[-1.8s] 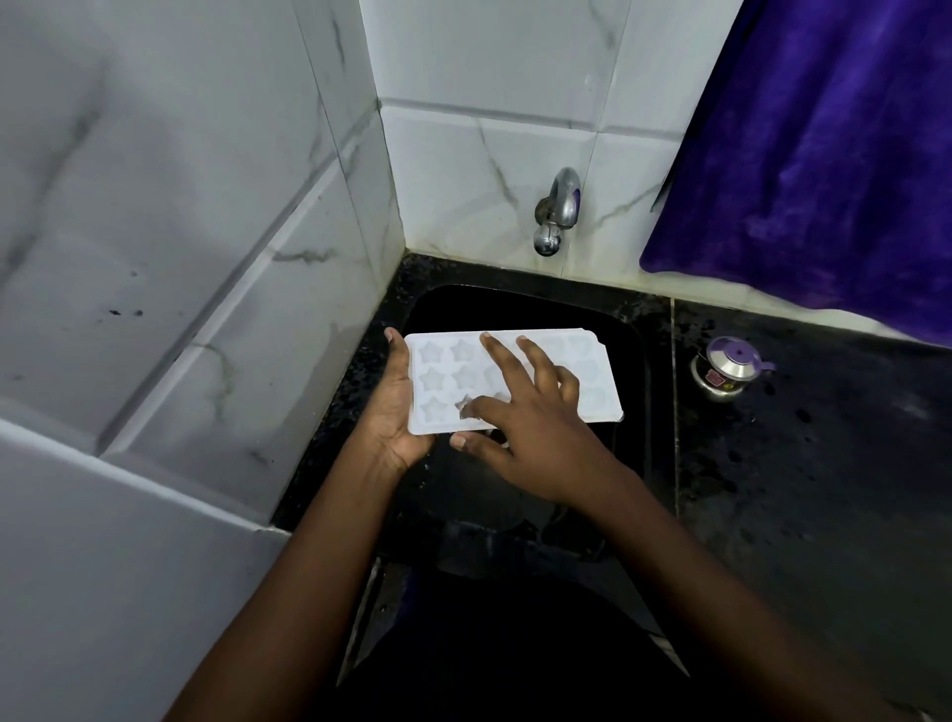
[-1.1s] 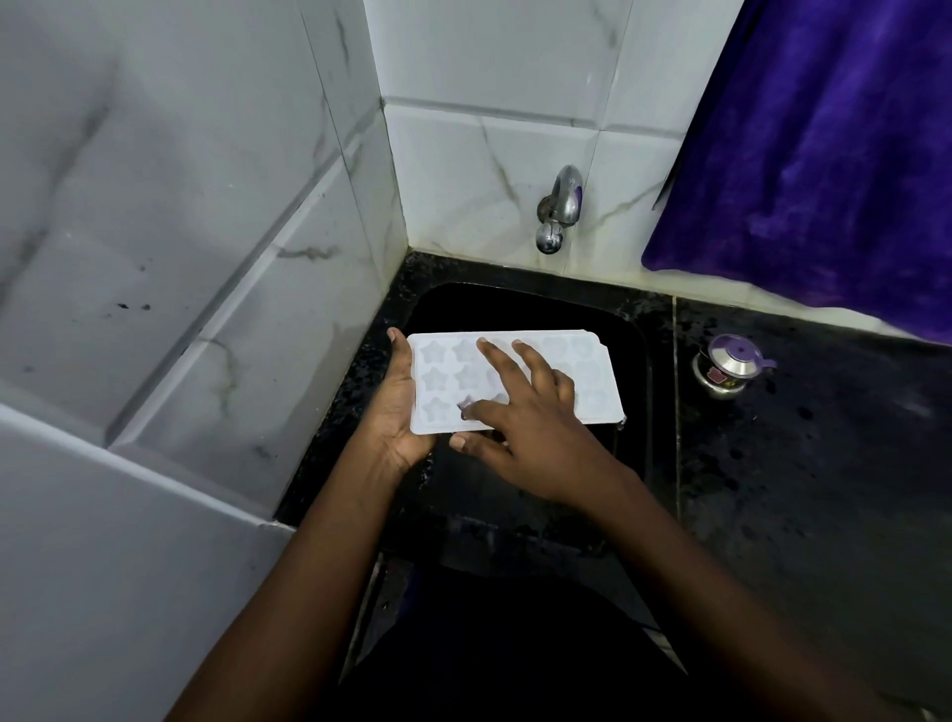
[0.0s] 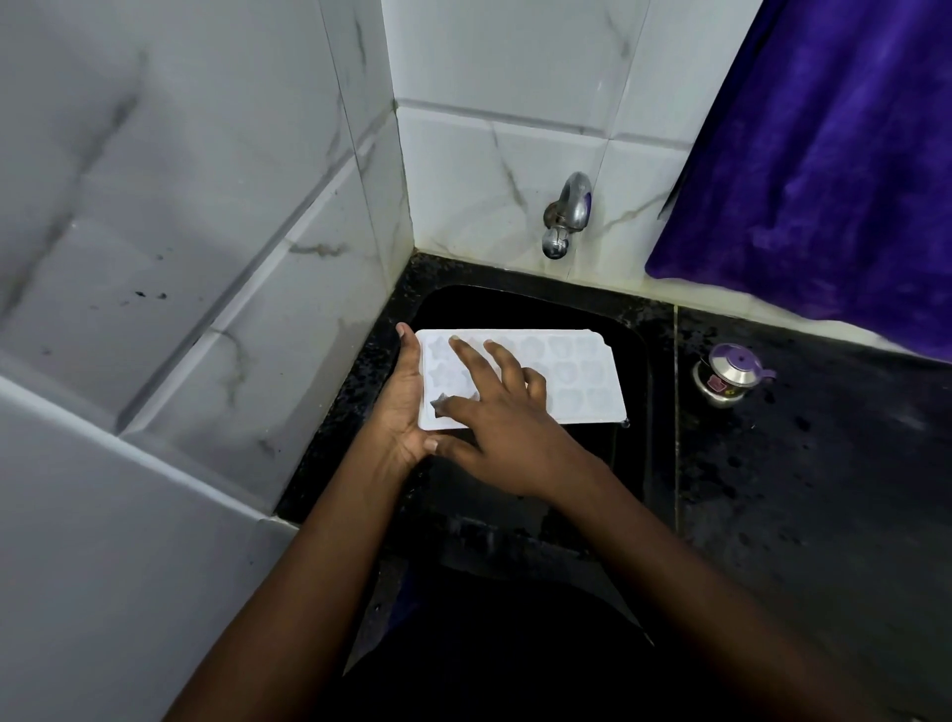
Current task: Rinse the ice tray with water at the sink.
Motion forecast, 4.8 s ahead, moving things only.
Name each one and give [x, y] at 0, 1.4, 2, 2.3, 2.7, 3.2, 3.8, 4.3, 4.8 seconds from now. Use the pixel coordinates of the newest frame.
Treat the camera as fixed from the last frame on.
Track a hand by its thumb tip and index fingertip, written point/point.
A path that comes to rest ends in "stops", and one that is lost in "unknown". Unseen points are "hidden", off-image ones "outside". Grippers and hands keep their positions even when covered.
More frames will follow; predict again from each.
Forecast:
white plastic ice tray: [519, 378] [499, 374] [509, 365] [523, 341] [542, 303] [552, 292] [557, 301] [514, 338] [501, 313]
left hand: [412, 321]/[492, 351] [387, 315]/[456, 335] [421, 334]/[446, 344] [441, 325]/[468, 322] [442, 298]/[457, 282] [413, 314]/[439, 276] [452, 304]/[460, 290] [438, 307]/[460, 320] [421, 305]/[450, 310]
right hand: [429, 439]/[432, 413] [555, 342]/[574, 315] [594, 353]/[608, 382] [611, 336]/[604, 340] [631, 319]/[626, 305] [673, 323]/[667, 297] [654, 309]/[647, 300] [587, 317]/[589, 338] [560, 253]/[558, 247]

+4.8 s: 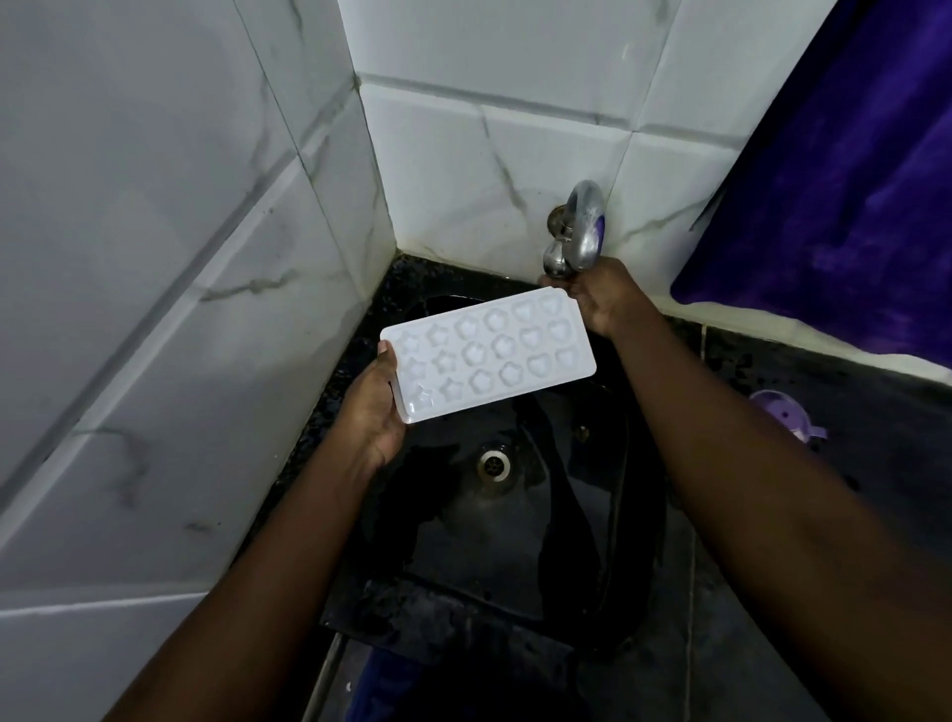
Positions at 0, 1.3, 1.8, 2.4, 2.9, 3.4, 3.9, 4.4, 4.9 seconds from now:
white plastic ice tray: [488, 353] [529, 390] [606, 360] [552, 370] [524, 384] [517, 375] [520, 374] [531, 364] [539, 359]
left hand: [389, 344]/[425, 348] [435, 371]/[470, 379] [518, 348]/[545, 359] [447, 334]/[512, 361] [414, 356]/[485, 374] [408, 354]/[479, 370] [484, 336]/[512, 362] unknown
right hand: [565, 273]/[562, 268] [605, 369]/[601, 382] [682, 341]/[689, 357] [539, 356]/[566, 330] [520, 366]/[555, 321] [516, 370]/[545, 320] [492, 406]/[499, 351] [550, 351]/[540, 353] [554, 343]/[544, 336]

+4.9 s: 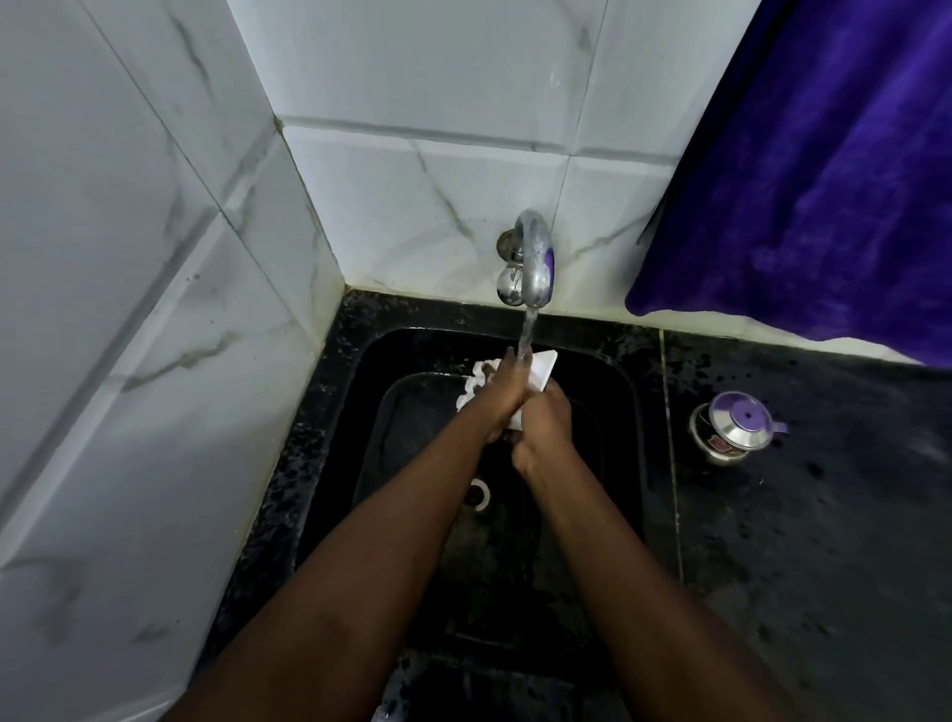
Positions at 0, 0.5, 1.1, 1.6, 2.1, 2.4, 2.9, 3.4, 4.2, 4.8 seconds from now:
white plastic ice tray: [506, 387] [524, 388] [504, 407] [474, 406] [481, 420] [487, 407] [494, 401] [498, 366] [519, 413] [481, 403]
left hand: [529, 356]/[519, 360] [494, 339]/[466, 341] [464, 365]/[471, 393] [409, 376]/[432, 397] [404, 377]/[438, 414] [406, 380]/[453, 413] [452, 372]/[470, 410] [465, 377]/[483, 398] [451, 356]/[463, 382] [390, 375]/[434, 391]
right hand: [519, 372]/[508, 365] [584, 376]/[569, 378] [536, 362]/[568, 363] [477, 389]/[504, 353] [477, 393]/[504, 358] [442, 411]/[463, 377] [517, 380]/[511, 371] [474, 387]/[473, 385] [573, 369]/[571, 392] [541, 297]/[542, 312]

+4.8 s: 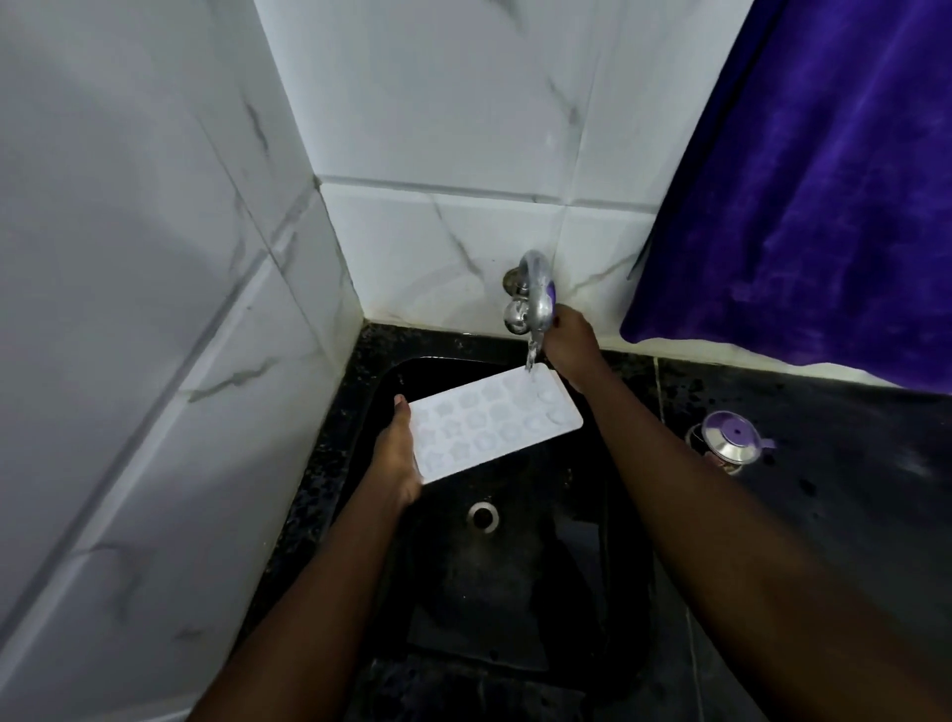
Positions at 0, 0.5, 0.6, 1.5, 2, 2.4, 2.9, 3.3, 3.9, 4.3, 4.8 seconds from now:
white plastic ice tray: [491, 423] [501, 437] [500, 436] [467, 457] [473, 449] [479, 440] [484, 448] [476, 434] [463, 426] [476, 397] [505, 382]
left hand: [409, 396]/[448, 413] [403, 407]/[453, 428] [392, 412]/[457, 428] [367, 443]/[440, 450] [382, 429]/[442, 439] [397, 419]/[448, 429] [413, 420]/[441, 427] [410, 415]/[449, 415] [389, 397]/[410, 412] [381, 378]/[409, 389] [367, 346]/[394, 330]
right hand: [543, 326]/[545, 340] [518, 310]/[516, 318] [517, 321]/[517, 327] [404, 525]/[418, 451] [440, 441]/[469, 387] [447, 424]/[485, 384] [474, 383]/[517, 383] [441, 402]/[480, 402] [553, 347]/[513, 381] [573, 361]/[551, 372] [599, 389]/[580, 362]

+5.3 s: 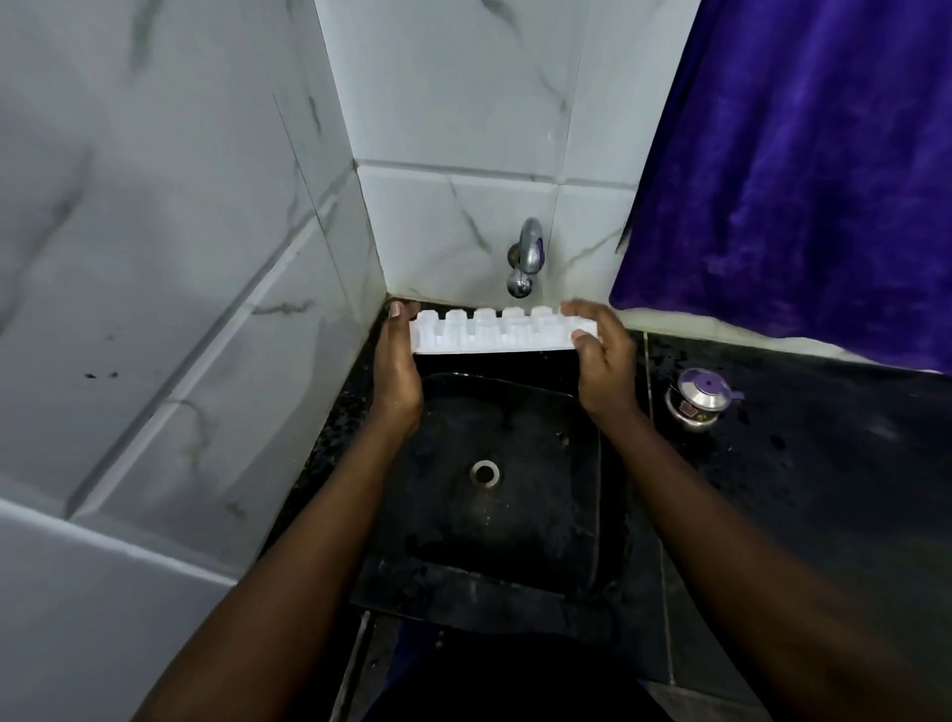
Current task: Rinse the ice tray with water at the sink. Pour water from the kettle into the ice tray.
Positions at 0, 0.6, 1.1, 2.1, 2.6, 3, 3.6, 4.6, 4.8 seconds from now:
white plastic ice tray: [501, 330] [509, 320] [493, 340] [470, 352] [493, 376] [505, 388] [407, 377] [510, 411] [540, 413]
left hand: [408, 305]/[435, 314] [423, 298]/[409, 279] [424, 324]/[434, 321] [405, 344]/[410, 342] [388, 294]/[454, 329] [431, 335]/[461, 356] [341, 325]/[367, 343] [459, 357]/[479, 382] [495, 359]/[511, 384]
right hand: [577, 330]/[564, 309] [564, 340]/[575, 307] [557, 356]/[563, 323] [526, 393]/[544, 323] [549, 349]/[563, 338] [585, 357]/[577, 367] [586, 333]/[564, 313] [771, 328]/[764, 361] [783, 358]/[779, 377]

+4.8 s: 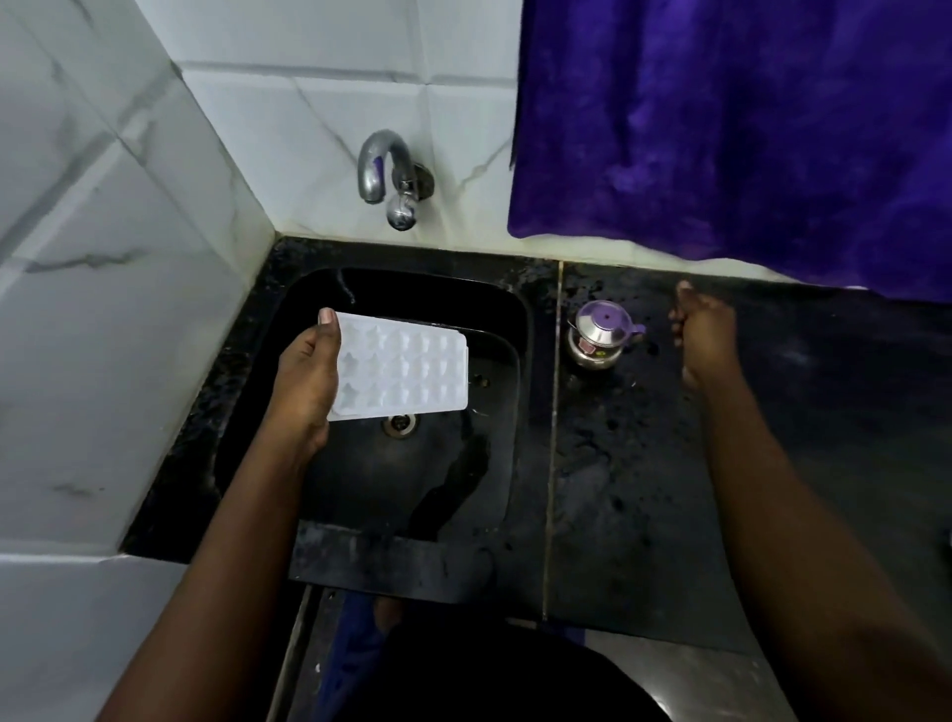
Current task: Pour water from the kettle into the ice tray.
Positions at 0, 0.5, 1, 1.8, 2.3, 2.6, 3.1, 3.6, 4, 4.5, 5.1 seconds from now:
white plastic ice tray: [397, 366] [449, 383] [496, 413] [462, 429] [431, 386] [424, 389] [423, 389] [421, 392] [423, 389] [411, 386] [401, 386]
small steel kettle with lid: [599, 333] [599, 333] [600, 333] [604, 305] [628, 256] [610, 281] [607, 283] [607, 280] [606, 281] [594, 284] [577, 271]
left hand: [331, 309]/[365, 335] [368, 322]/[407, 343] [406, 356]/[449, 385] [343, 386]/[418, 402] [302, 331]/[378, 339] [289, 331]/[365, 338] [284, 331]/[361, 340] [282, 336]/[361, 345] [281, 331]/[362, 340] [274, 325]/[354, 334] [265, 323]/[345, 334]
right hand: [680, 286]/[673, 308] [642, 309]/[636, 319] [631, 307]/[632, 338] [638, 281]/[636, 312] [664, 184]/[675, 249] [631, 202]/[672, 261] [612, 204]/[639, 260] [606, 202]/[650, 255] [604, 199]/[654, 257] [592, 203]/[641, 258] [576, 192]/[617, 251]

